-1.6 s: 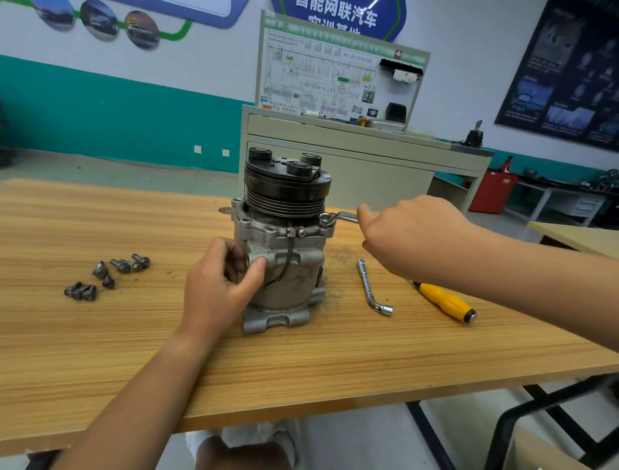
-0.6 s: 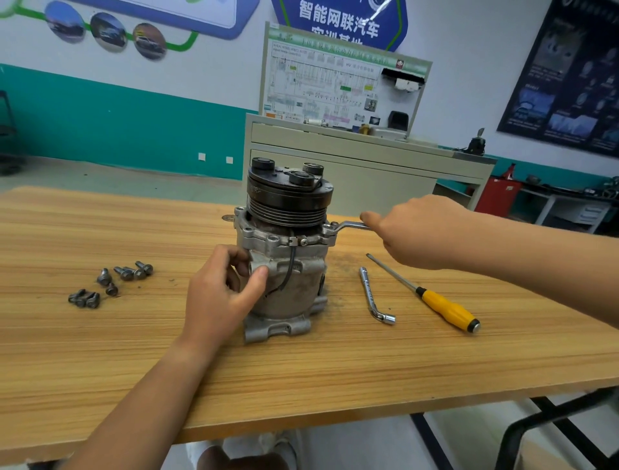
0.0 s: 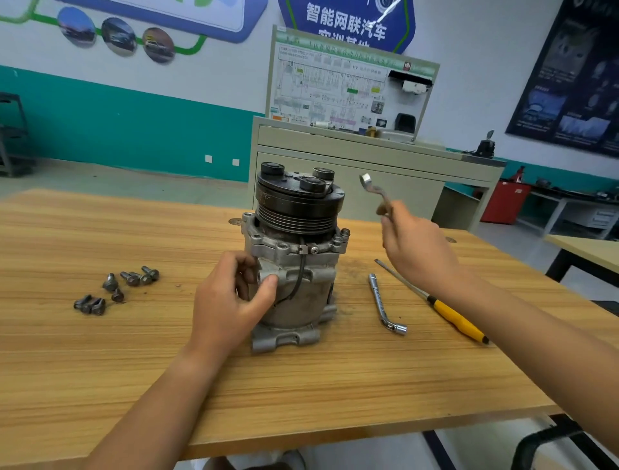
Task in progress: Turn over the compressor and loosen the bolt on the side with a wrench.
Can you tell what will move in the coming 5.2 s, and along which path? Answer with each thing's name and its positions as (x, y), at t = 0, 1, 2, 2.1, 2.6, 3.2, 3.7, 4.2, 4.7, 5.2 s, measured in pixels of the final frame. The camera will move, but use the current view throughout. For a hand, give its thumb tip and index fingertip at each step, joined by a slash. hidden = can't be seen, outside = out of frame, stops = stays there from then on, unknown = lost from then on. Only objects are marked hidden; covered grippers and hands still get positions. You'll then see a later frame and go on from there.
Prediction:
offset ring wrench: (393, 213) (404, 241) (360, 209) (373, 215) (401, 256) (404, 241) (367, 207) (408, 222) (398, 247) (390, 221)
left hand: (271, 276)/(258, 266) (272, 277)/(257, 265) (272, 277)/(260, 267) (271, 277)/(259, 269) (271, 278)/(250, 294) (272, 278)/(257, 282) (269, 279)/(256, 271) (272, 278)/(260, 273) (270, 276)/(257, 270) (235, 255)/(238, 257)
right hand: (376, 217)/(375, 211) (382, 248)/(376, 234) (357, 213)/(344, 204) (366, 208)/(361, 196) (387, 247)/(389, 254) (391, 239)/(390, 238) (370, 214)/(354, 206) (391, 219)/(389, 214) (389, 243)/(382, 240) (392, 222)/(379, 216)

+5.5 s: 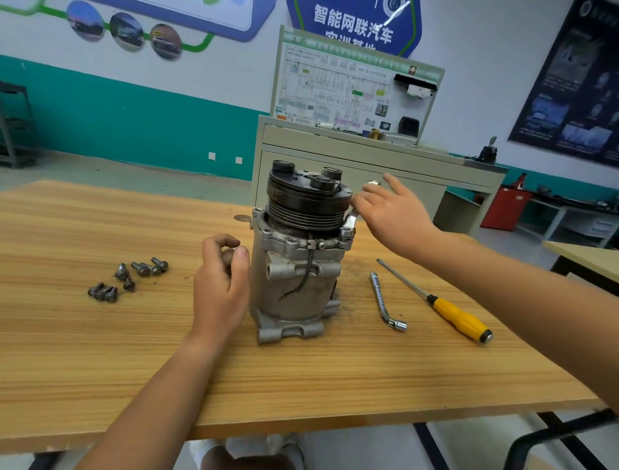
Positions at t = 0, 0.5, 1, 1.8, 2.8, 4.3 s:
offset ring wrench: (362, 200) (414, 248) (416, 238) (413, 242) (410, 247) (414, 239)
left hand: (238, 249)/(236, 243) (247, 249)/(243, 248) (243, 259)/(242, 264) (243, 262)/(240, 259) (240, 261)/(241, 257) (232, 265)/(235, 257)
right hand: (366, 207)/(353, 193) (408, 252)/(398, 244) (396, 233)/(399, 230) (385, 244)/(379, 227) (399, 240)/(380, 220) (404, 232)/(395, 223)

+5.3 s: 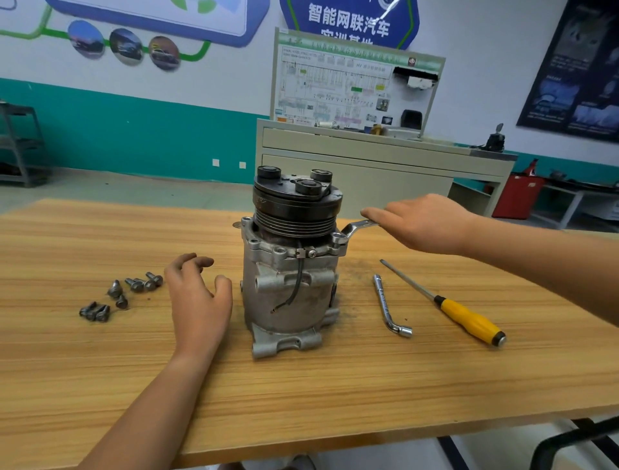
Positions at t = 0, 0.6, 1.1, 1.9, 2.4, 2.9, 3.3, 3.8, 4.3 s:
offset ring wrench: (385, 221) (413, 252) (408, 249) (412, 255) (410, 242) (414, 241) (384, 304) (413, 268) (421, 245)
left hand: (218, 276)/(210, 258) (218, 267)/(207, 246) (212, 265)/(205, 246) (205, 265)/(207, 246) (257, 271)/(233, 224) (257, 274)/(242, 230) (270, 275)/(259, 231) (269, 276)/(253, 231) (270, 274)/(253, 231)
right hand: (407, 233)/(377, 210) (394, 251)/(384, 241) (406, 246)/(389, 240) (402, 250)/(374, 217) (396, 240)/(365, 212) (379, 247)/(377, 229) (360, 298)/(357, 306) (368, 272)/(392, 294) (396, 235)/(373, 213)

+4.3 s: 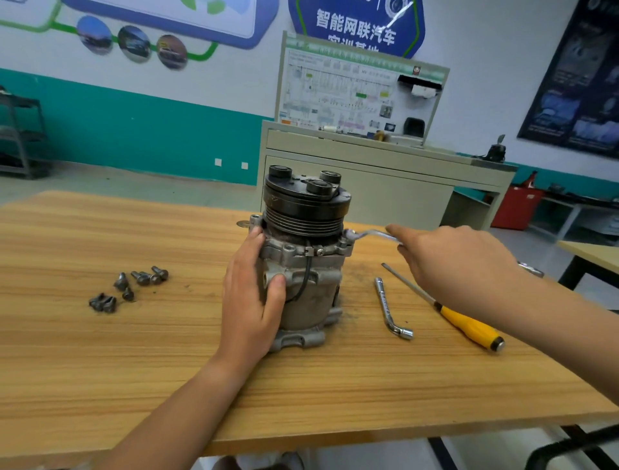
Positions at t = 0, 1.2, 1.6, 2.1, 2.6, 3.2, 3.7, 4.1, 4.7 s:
offset ring wrench: (426, 248) (378, 217) (404, 260) (412, 248) (409, 242) (402, 229) (409, 190) (411, 260) (421, 244)
right hand: (401, 238)/(379, 216) (368, 205)/(367, 202) (388, 251)/(385, 252) (405, 241)/(406, 249) (385, 241)/(404, 250) (403, 228)/(393, 224) (397, 193)/(398, 190) (395, 254)/(390, 249) (405, 249)/(379, 228)

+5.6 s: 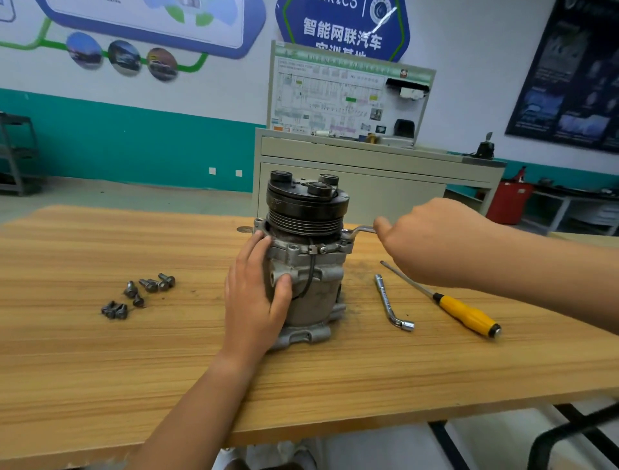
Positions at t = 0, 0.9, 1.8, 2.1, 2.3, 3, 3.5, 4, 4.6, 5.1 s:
offset ring wrench: (408, 233) (394, 218) (406, 249) (411, 247) (408, 237) (403, 241) (401, 232) (350, 199) (397, 239) (399, 218)
left hand: (283, 271)/(267, 234) (282, 269)/(269, 231) (282, 272)/(266, 235) (288, 257)/(253, 227) (281, 258)/(251, 228) (238, 237)/(253, 222) (237, 240)/(248, 224) (238, 237)/(243, 223) (233, 247)/(240, 245) (236, 250)/(236, 242)
right hand: (400, 234)/(384, 227) (395, 219)/(387, 220) (400, 244)/(382, 235) (402, 242)/(379, 227) (387, 230)/(382, 226) (395, 234)/(374, 216) (382, 233)/(368, 211) (361, 213)/(348, 205) (390, 239)/(378, 231) (389, 220)/(378, 215)

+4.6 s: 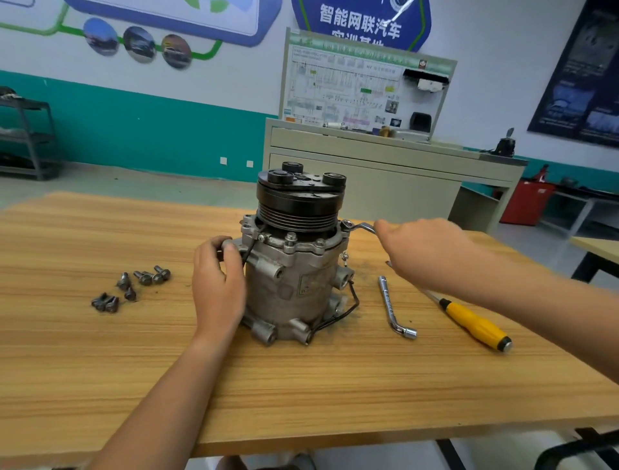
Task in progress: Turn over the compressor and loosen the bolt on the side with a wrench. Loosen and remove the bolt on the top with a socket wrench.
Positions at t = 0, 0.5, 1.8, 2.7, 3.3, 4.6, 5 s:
offset ring wrench: (402, 240) (406, 217) (387, 233) (434, 248) (426, 300) (426, 292) (426, 292)
L-shaped socket wrench: (389, 308) (389, 308) (389, 308) (389, 308) (389, 308) (343, 175) (320, 160)
right hand: (394, 240)/(382, 232) (395, 220)/(383, 213) (364, 240)/(364, 240) (415, 241)/(412, 247) (419, 289)/(421, 288) (369, 124)/(395, 145) (326, 104)/(349, 117)

